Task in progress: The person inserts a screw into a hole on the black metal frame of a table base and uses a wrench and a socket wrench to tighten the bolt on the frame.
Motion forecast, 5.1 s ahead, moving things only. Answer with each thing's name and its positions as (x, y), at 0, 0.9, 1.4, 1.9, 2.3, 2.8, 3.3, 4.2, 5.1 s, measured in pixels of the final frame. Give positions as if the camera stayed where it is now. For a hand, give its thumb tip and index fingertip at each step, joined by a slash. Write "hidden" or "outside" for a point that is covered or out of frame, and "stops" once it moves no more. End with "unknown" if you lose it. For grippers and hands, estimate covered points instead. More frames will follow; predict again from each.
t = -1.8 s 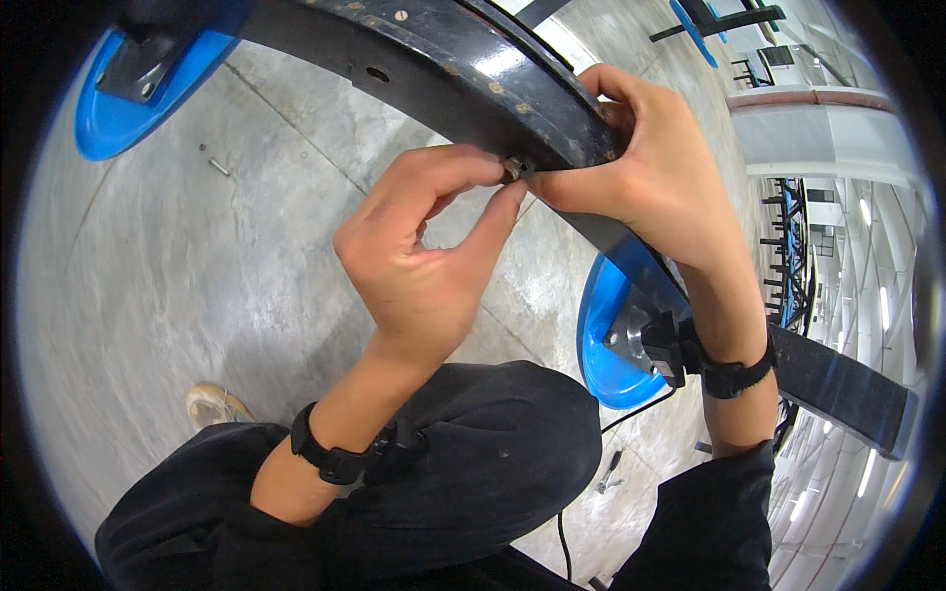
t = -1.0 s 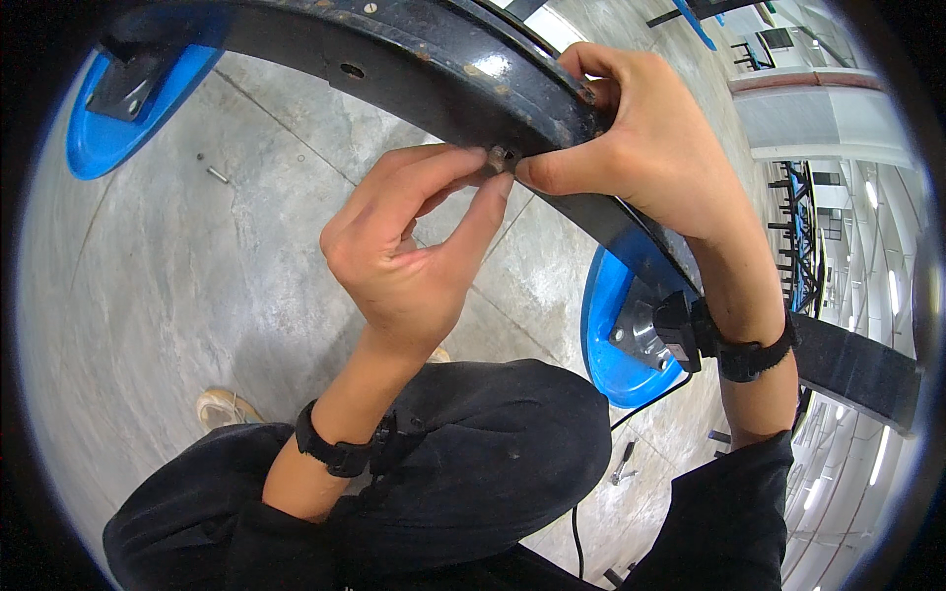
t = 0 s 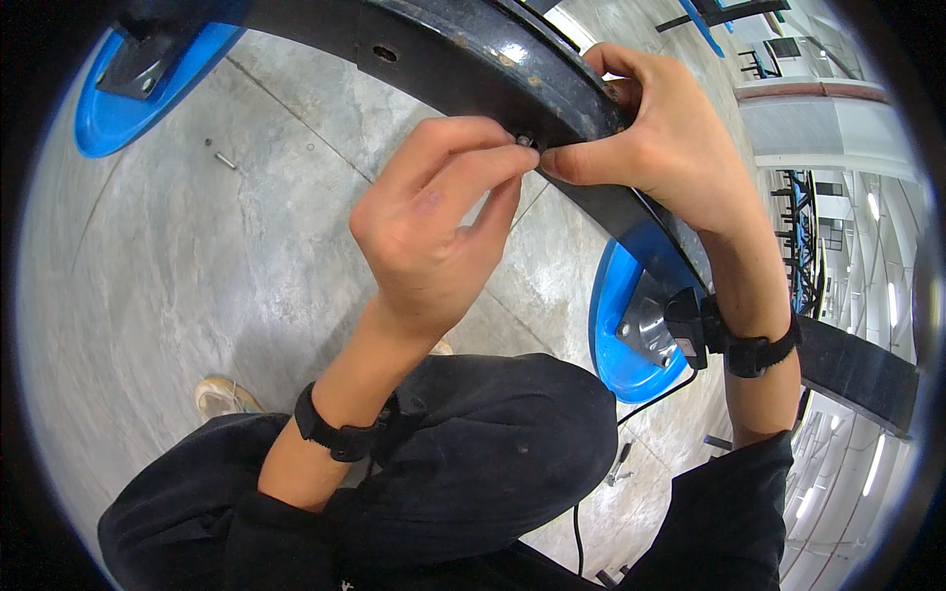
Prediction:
rusty hex nut: (525, 143) (524, 150) (539, 152) (531, 155) (533, 152) (534, 155) (535, 161) (523, 156) (528, 153)
left hand: (512, 169)/(520, 145) (498, 175)/(500, 128) (520, 173)/(525, 156) (524, 179)/(521, 145) (501, 167)/(517, 145) (519, 169)/(514, 141) (519, 175)/(514, 148) (517, 170)/(510, 151) (397, 159)/(397, 162)
right hand: (573, 161)/(583, 106) (571, 163)/(583, 106) (573, 165)/(579, 108) (568, 168)/(582, 113) (565, 165)/(579, 114) (568, 163)/(586, 116) (576, 170)/(585, 114) (572, 166)/(589, 121) (576, 176)/(603, 118)

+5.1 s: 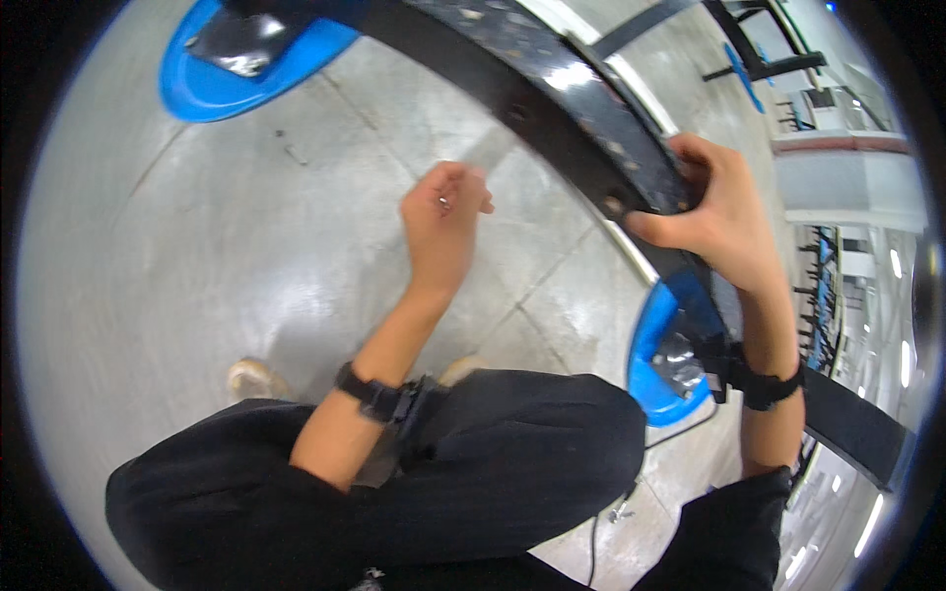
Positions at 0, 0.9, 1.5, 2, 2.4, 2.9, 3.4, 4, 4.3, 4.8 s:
long silver bolt: (294, 155) (294, 155) (482, 302) (718, 335) (796, 234) (767, 81) (672, 25) (618, 35) (598, 50) (587, 62)
left hand: (486, 185)/(484, 187) (275, 150)/(287, 127) (427, 308)/(436, 285) (629, 359)/(631, 318) (431, 98)/(508, 81) (524, 110)/(535, 71) (545, 145)/(552, 128) (553, 111)/(559, 114) (558, 138)/(544, 117) (554, 144)/(533, 115)
right hand: (644, 224)/(666, 179) (663, 249)/(687, 191) (677, 302)/(717, 147) (703, 391)/(709, 311) (793, 261)/(755, 193) (775, 112)/(736, 82) (701, 41)/(664, 22) (627, 35)/(628, 29) (611, 42)/(622, 50) (600, 43)/(607, 55)

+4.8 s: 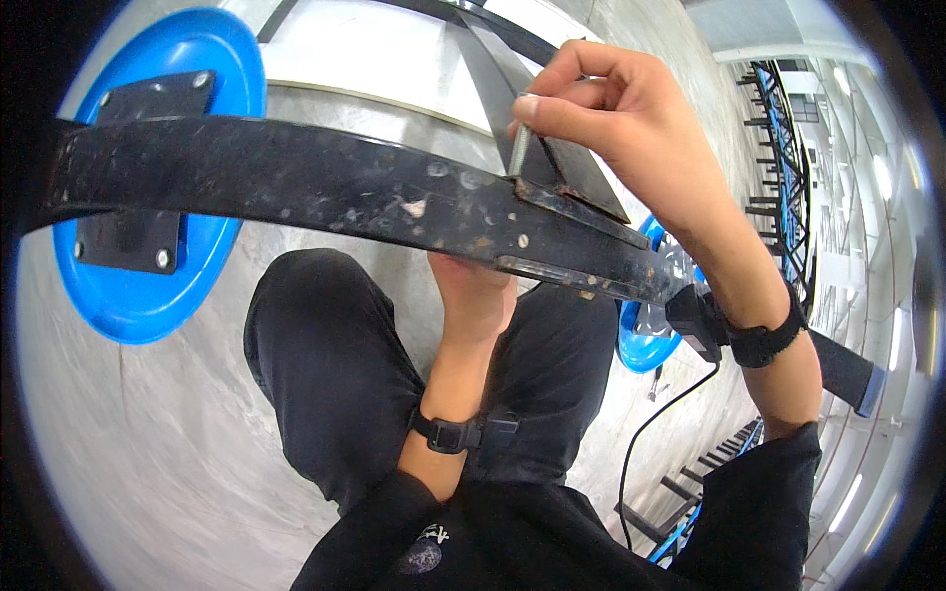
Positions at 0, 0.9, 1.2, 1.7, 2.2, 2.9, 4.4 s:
long silver bolt: (520, 140) hidden hidden (492, 287) (483, 267) stops
small hex nut: hidden hidden hidden (208, 279) (208, 279) hidden (693, 375)
left hand: (509, 238)/(469, 189) (526, 247)/(504, 182) (526, 250)/(499, 180) (561, 276)/(495, 205) (542, 242)/(493, 179) (216, 250)/(202, 244) (451, 277)/(444, 266)
right hand: (531, 115)/(539, 112) (532, 149)/(545, 156) (546, 143)/(553, 155) (561, 271)/(535, 188) (552, 252)/(529, 155) (565, 247)/(535, 150) (512, 256)/(509, 210)

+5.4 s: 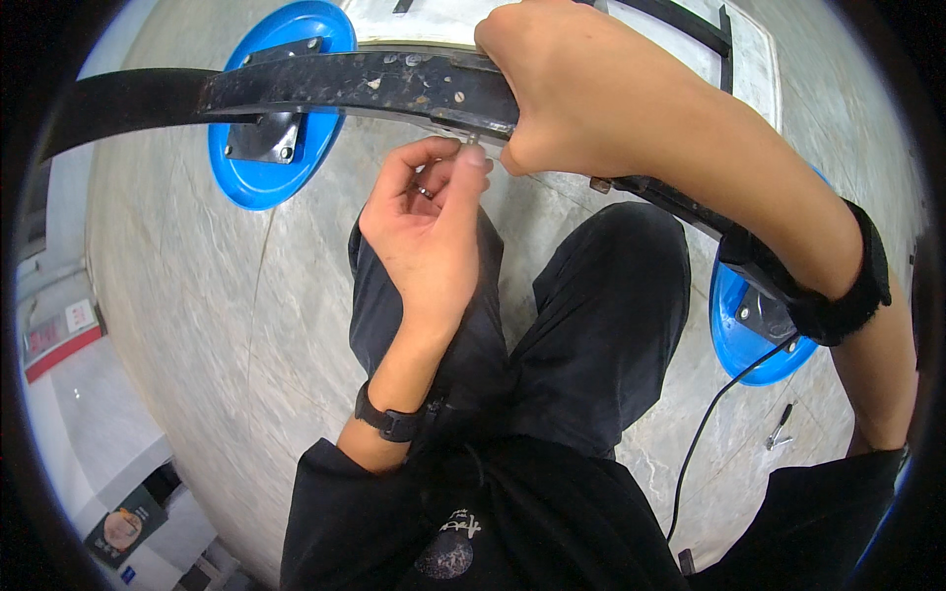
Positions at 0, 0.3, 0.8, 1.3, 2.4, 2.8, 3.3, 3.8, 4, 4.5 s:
small hex nut: (473, 143) (475, 148) (468, 154) (455, 164) (445, 178) (450, 162) (441, 166) (427, 136) (425, 132) (423, 109)
left hand: (479, 160)/(456, 147) (479, 151)/(450, 138) (461, 131)/(453, 131) (489, 150)/(466, 145) (487, 149)/(428, 125) (483, 144)/(469, 139) (462, 137)/(473, 136) (482, 141)/(463, 138) (479, 145)/(461, 144) (488, 140)/(502, 156)
right hand: (531, 119)/(549, 93) (541, 125)/(553, 98) (530, 128)/(551, 97) (538, 122)/(554, 94) (539, 114)/(552, 89) (542, 114)/(562, 91) (522, 125)/(552, 92) (565, 105)/(581, 91) (535, 92)/(542, 68) (540, 137)/(539, 81)

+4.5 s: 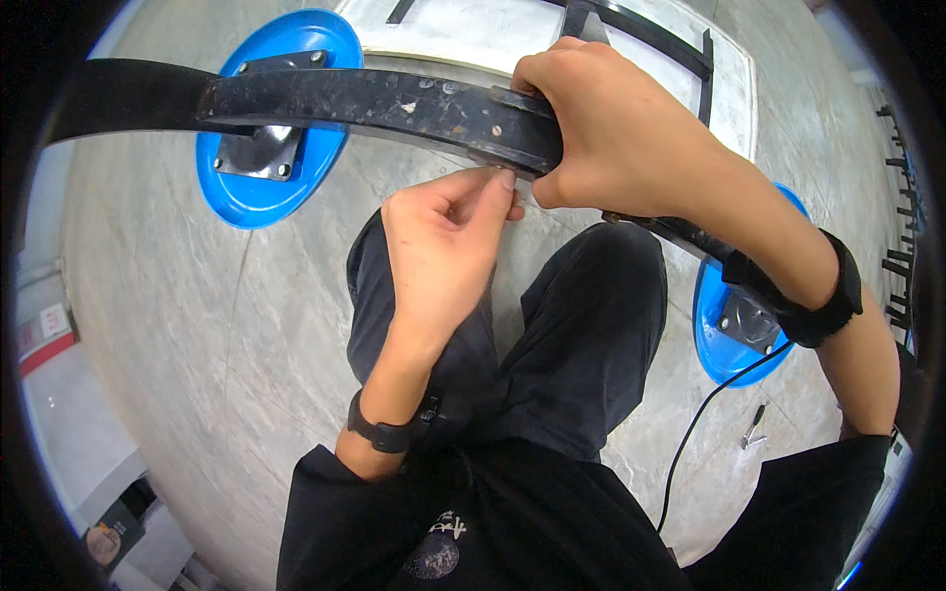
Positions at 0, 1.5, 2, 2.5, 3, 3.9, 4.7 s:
small hex nut: (503, 170) (495, 170) (482, 183) hidden hidden hidden (518, 160)
silver combination wrench: (755, 440) (755, 440) (755, 440) (755, 440) (755, 440) (755, 440) (752, 464)
black-handled socket wrench: (754, 424) (754, 424) (754, 424) (754, 424) (754, 424) (746, 426) (674, 444)
left hand: (510, 177)/(519, 192) (504, 184)/(500, 200) (469, 194)/(475, 160) (422, 142)/(461, 134) (620, 414)/(593, 414) (632, 437)/(615, 423) (592, 418)/(588, 389)
right hand: (557, 177)/(558, 119) (559, 168)/(555, 112) (686, 360)/(700, 338) (654, 460)/(646, 466) (685, 456)/(684, 456) (737, 433)/(743, 431) (667, 427)/(669, 425)

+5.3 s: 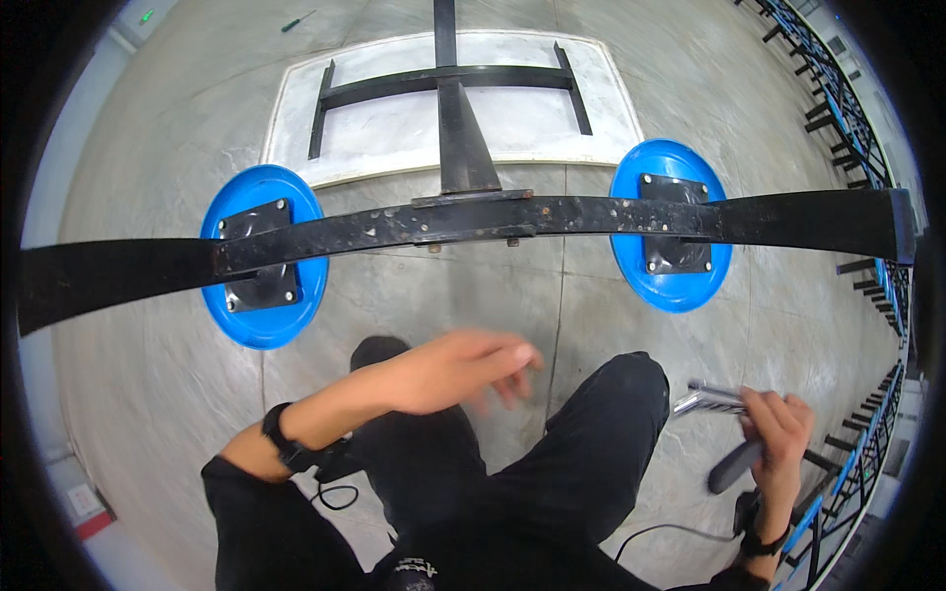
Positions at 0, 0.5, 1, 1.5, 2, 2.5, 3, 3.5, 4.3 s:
silver combination wrench: (707, 406) (423, 374) (530, 484) (377, 446) (270, 129) (362, 105) (371, 125) (393, 126) (393, 143)
black-handled socket wrench: (757, 440) (573, 437) (697, 453) (586, 413) (498, 450) (672, 403) (624, 400) (651, 405) (608, 406)
left hand: (533, 366)/(532, 375) (499, 368)/(517, 395) (540, 503)/(544, 464) (467, 466)/(446, 461) (344, 209)/(349, 197) (367, 216)/(408, 198) (392, 217)/(429, 206) (393, 185)/(429, 168) (402, 214)/(428, 203)
right hand: (744, 424)/(749, 396) (566, 447)/(551, 419) (673, 418)/(653, 424) (551, 456)/(518, 436) (473, 492)/(444, 486) (615, 449)/(613, 476) (599, 420)/(592, 408) (622, 409)/(622, 412) (576, 423)/(571, 418)

